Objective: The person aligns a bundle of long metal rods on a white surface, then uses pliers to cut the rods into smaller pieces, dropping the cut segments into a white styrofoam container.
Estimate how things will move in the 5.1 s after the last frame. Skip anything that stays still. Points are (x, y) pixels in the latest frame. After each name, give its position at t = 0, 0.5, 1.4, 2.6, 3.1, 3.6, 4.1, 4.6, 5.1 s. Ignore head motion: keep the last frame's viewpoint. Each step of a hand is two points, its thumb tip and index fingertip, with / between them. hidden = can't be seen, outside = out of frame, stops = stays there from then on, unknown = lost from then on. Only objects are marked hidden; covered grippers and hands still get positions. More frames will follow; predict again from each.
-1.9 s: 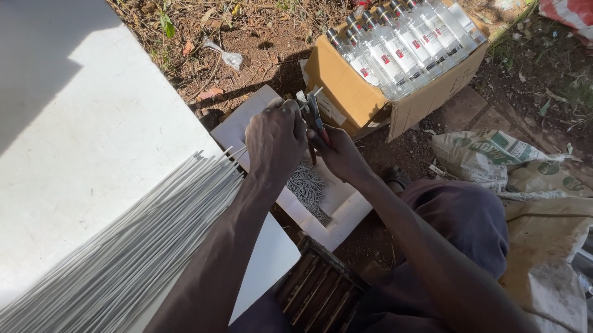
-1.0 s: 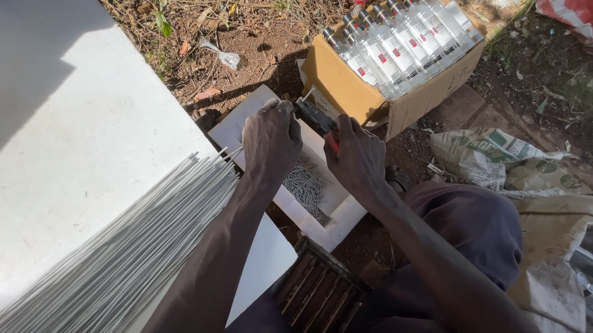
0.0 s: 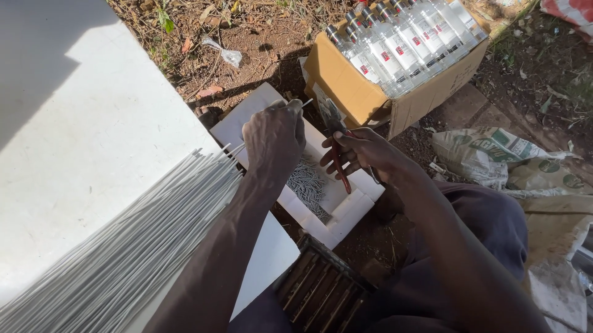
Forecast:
red-handled pliers: (339, 137) (322, 135) (314, 117) (326, 128) (329, 122) (326, 126) (323, 159) (322, 162) (337, 126)
left hand: (290, 126)/(294, 123) (288, 120)/(289, 121) (296, 120)/(296, 124) (293, 117)/(294, 123) (292, 113)/(294, 120) (288, 125)/(287, 131) (290, 119)/(298, 112) stops
right hand: (334, 134)/(324, 149) (320, 146)/(317, 162) (307, 131)/(307, 148) (317, 133)/(317, 155) (326, 135)/(337, 132) (324, 141)/(334, 141) (311, 159)/(308, 171) (309, 155)/(304, 169) (330, 136)/(330, 134)

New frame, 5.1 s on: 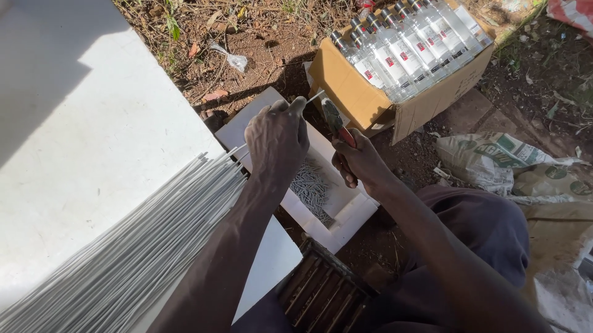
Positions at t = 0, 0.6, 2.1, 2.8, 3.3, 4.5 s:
red-handled pliers: (339, 130) (322, 129) (313, 118) (318, 125) (320, 144) (322, 146)
left hand: (293, 121)/(299, 116) (286, 118)/(291, 116) (299, 120)/(298, 121) (290, 120)/(293, 121) (295, 119)/(299, 121) (290, 125)/(292, 129)
right hand: (332, 140)/(333, 138) (320, 143)/(319, 153) (308, 137)/(317, 149) (308, 136)/(307, 153) (320, 139)/(309, 161) (314, 151)/(312, 165)

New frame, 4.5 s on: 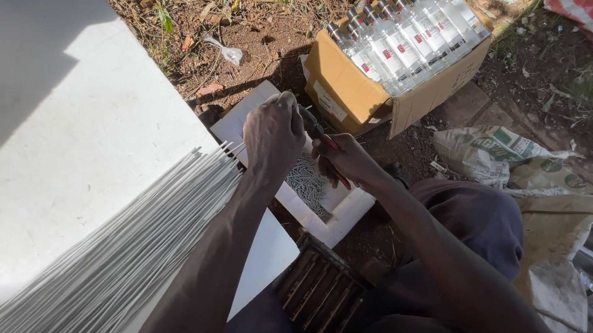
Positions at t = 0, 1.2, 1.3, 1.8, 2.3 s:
red-handled pliers: (322, 139) (327, 128) (325, 128) (323, 120) (314, 116)
long thin metal rod: (237, 147) (228, 134) (230, 133) (231, 139) (238, 141)
left hand: (289, 118)/(291, 122) (288, 121)/(289, 110) (289, 121)/(291, 109) (286, 115)/(288, 109) (283, 117)/(293, 130)
right hand: (314, 145)/(312, 159) (320, 129)/(310, 142) (319, 130)/(310, 143) (320, 134)/(325, 147) (313, 131)/(314, 137)

